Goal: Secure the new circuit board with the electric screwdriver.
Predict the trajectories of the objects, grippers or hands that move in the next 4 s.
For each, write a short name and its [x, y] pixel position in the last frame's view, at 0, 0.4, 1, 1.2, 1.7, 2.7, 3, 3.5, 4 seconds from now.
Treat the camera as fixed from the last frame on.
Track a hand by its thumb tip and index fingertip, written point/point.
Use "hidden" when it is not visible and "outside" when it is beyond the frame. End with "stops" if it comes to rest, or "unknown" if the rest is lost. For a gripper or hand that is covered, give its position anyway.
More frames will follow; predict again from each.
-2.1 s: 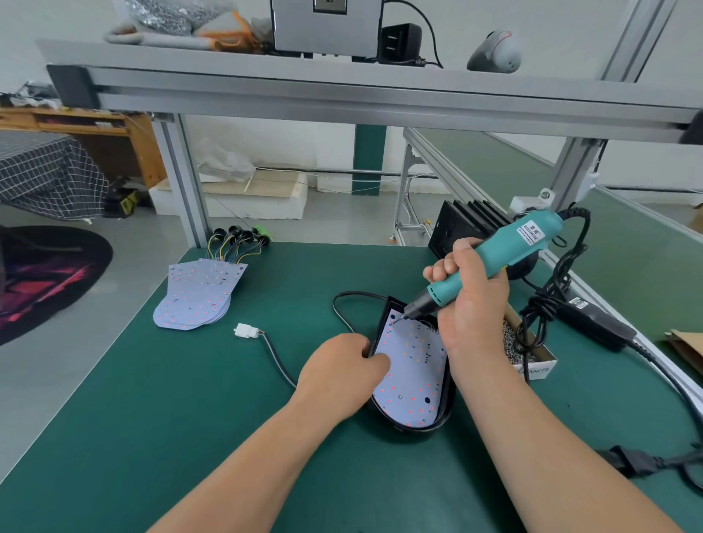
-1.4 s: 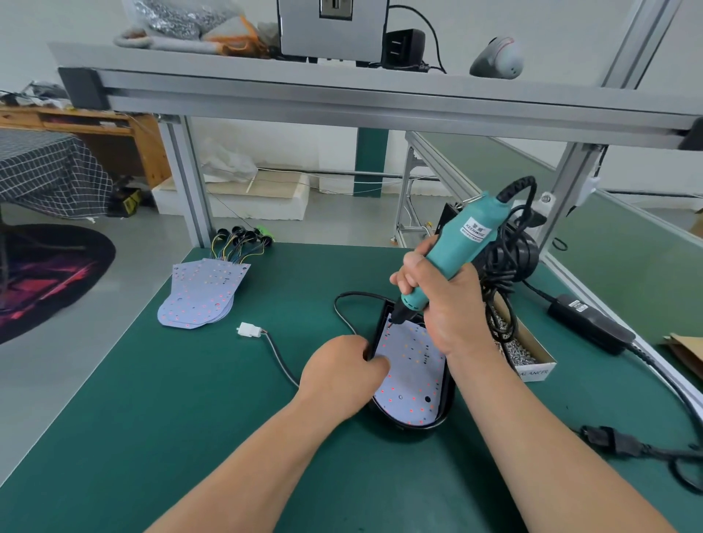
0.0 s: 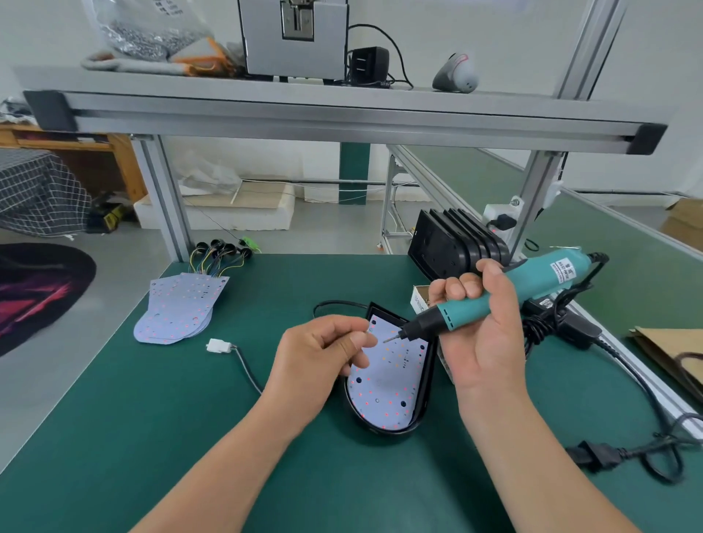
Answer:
teal electric screwdriver: [503, 291] [506, 294] [495, 295] [492, 296] [489, 298] [514, 294] [511, 294] [492, 284] [497, 284]
left hand: [359, 336]/[369, 326] [370, 346]/[379, 324] [370, 351]/[379, 336] [368, 353]/[378, 340] [372, 358]/[382, 334] [365, 369]/[368, 345] stops
right hand: [478, 263]/[478, 271] [478, 261]/[478, 269] [468, 267]/[468, 272] [466, 267]/[467, 273] [461, 267]/[463, 274] [481, 275]/[490, 279] [478, 277]/[486, 280] [452, 279]/[462, 285] [456, 274]/[457, 267]

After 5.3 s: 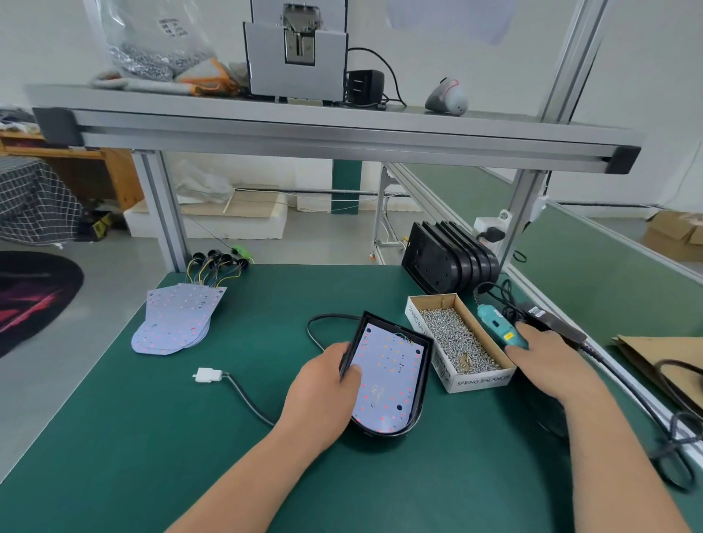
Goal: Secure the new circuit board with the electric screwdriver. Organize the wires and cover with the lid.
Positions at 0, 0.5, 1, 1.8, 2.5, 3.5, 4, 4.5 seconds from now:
teal electric screwdriver: [525, 352] [518, 364] stops
black casing with fitted circuit board and cable: [388, 374] [389, 371] [395, 354] [353, 362] [371, 396] stops
left hand: [349, 366]/[362, 359] [351, 361]/[360, 348] [358, 346]/[349, 371] [313, 314]/[339, 316] [360, 349]/[373, 327] [356, 364]/[362, 364] [354, 366]/[368, 352] [361, 357]/[372, 356]
right hand: [510, 346]/[516, 351] [436, 312]/[441, 317] [422, 316]/[421, 292] [373, 368]/[356, 359] [366, 334]/[356, 336] [367, 328]/[370, 338] [372, 325]/[372, 331] [374, 326]/[373, 332]

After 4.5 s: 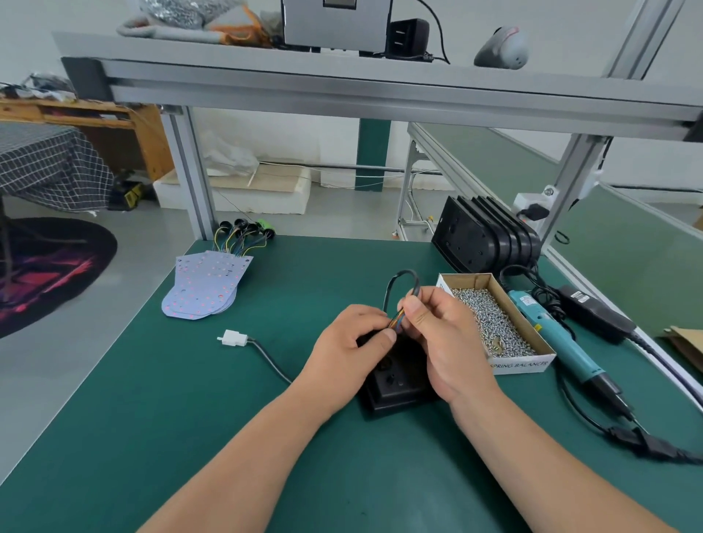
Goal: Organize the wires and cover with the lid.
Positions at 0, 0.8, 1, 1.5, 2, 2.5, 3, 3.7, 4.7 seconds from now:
black casing with fitted circuit board and cable: [397, 373] [404, 363] [409, 356] [414, 348] [424, 358] [424, 361] [423, 363] [422, 361] [452, 303]
left hand: [391, 333]/[402, 332] [412, 362]/[383, 296] [418, 390]/[372, 281] [408, 381]/[373, 293] [401, 362]/[374, 301] [401, 361]/[377, 306] [399, 362]/[378, 307] [399, 355]/[384, 322] [367, 339]/[367, 343]
right hand: [406, 302]/[404, 308] [424, 291]/[419, 297] [430, 286]/[428, 294] [426, 284]/[437, 278] [408, 321]/[397, 302] [398, 314]/[386, 303] [389, 312]/[380, 312] [397, 324]/[375, 311] [472, 283]/[459, 279]

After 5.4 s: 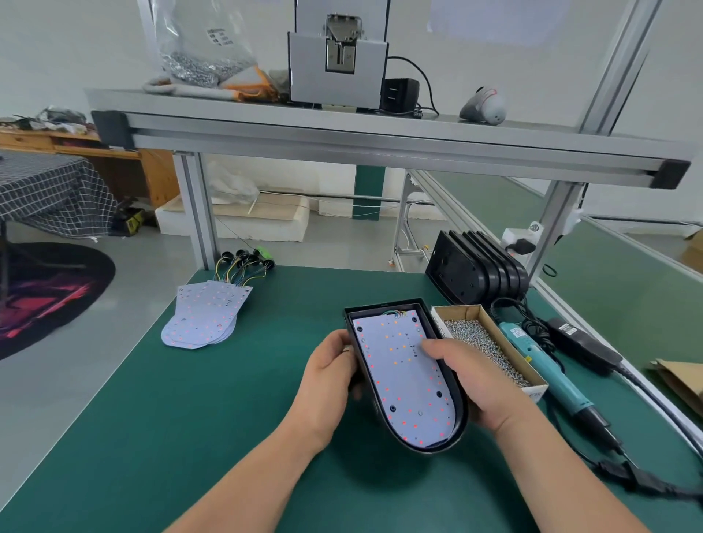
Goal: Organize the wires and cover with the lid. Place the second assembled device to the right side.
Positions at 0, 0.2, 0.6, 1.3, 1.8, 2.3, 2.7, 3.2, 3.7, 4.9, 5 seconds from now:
black casing with fitted circuit board and cable: [404, 375] [393, 372] [378, 385] [371, 385] [411, 346] [576, 297] outside outside outside hidden hidden
left hand: [351, 366]/[368, 354] [353, 360]/[371, 356] [334, 344]/[348, 354] [333, 341]/[323, 358] [339, 331]/[349, 329] [353, 337]/[362, 336] [348, 336]/[363, 341] [347, 338]/[368, 343] [347, 338]/[367, 343] [357, 338]/[372, 343] [357, 337]/[372, 343]
right hand: [424, 342]/[403, 348] [401, 348]/[388, 346] [382, 366]/[376, 356] [378, 360]/[366, 354] [424, 338]/[418, 331] [592, 314]/[580, 306] outside outside outside [486, 286]/[468, 279] [496, 287]/[475, 286]

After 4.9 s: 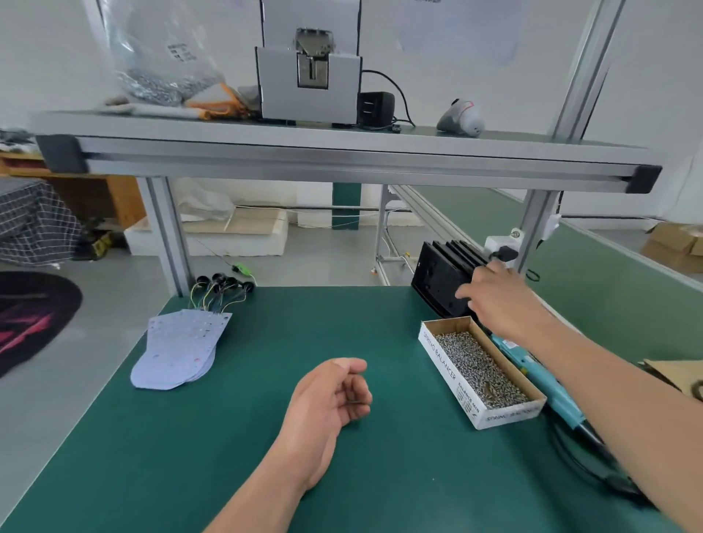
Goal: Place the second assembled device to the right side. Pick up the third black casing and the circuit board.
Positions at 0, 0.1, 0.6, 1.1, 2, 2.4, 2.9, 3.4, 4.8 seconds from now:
empty black casing: [442, 280] [439, 280] [431, 275] [386, 322] [355, 388] [354, 392] [345, 412] [348, 417] [348, 417]
white LED circuit board with cable: hidden hidden hidden hidden [187, 341] [189, 339] [257, 342] [283, 376] [271, 335]
left hand: [348, 368]/[364, 369] [347, 367]/[363, 369] [348, 368]/[364, 369] [349, 370]/[364, 369] [181, 363]/[156, 363] [177, 372]/[152, 338] [233, 368]/[239, 328] [250, 388]/[269, 353] [271, 348]/[281, 329]
right hand: [474, 297]/[455, 290] [484, 298]/[462, 297] [469, 289]/[455, 288] [410, 344]/[410, 341] [364, 462]/[371, 454] [363, 465]/[369, 457] [345, 489]/[346, 459] [378, 326]/[375, 288] [307, 355]/[318, 353]

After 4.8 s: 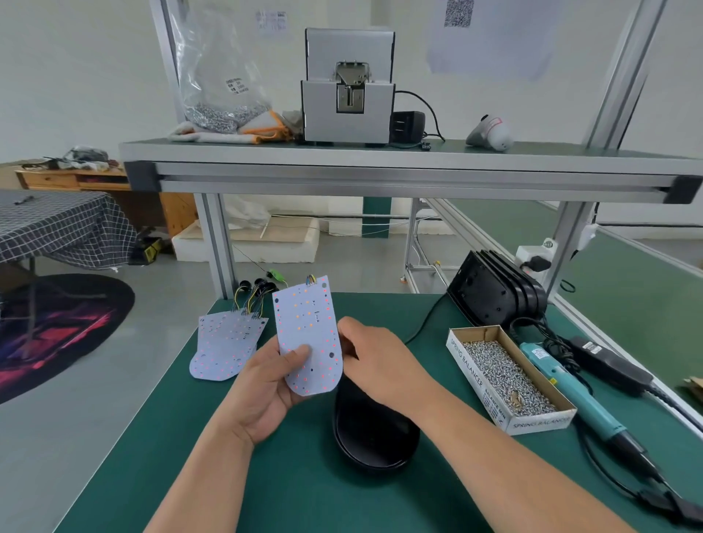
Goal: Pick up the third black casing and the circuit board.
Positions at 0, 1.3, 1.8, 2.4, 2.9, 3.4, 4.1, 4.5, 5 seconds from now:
white LED circuit board with cable: [308, 335] [289, 328] [322, 352] [332, 363] [335, 365] [329, 358] [322, 350] [323, 346] [337, 349]
left hand: [309, 346]/[317, 330] [286, 341]/[296, 333] [322, 359]/[339, 348] [326, 372]/[351, 356] [332, 369]/[351, 355] [325, 371]/[340, 350] [317, 361]/[334, 348] [321, 358]/[336, 338] [333, 359]/[348, 340]
right hand: [341, 354]/[350, 352] [418, 340]/[400, 339] [369, 348]/[361, 345] [373, 371]/[369, 366] [367, 350]/[367, 354] [368, 341]/[375, 341] [384, 342]/[372, 310] [392, 322]/[394, 319] [411, 319]/[404, 323]

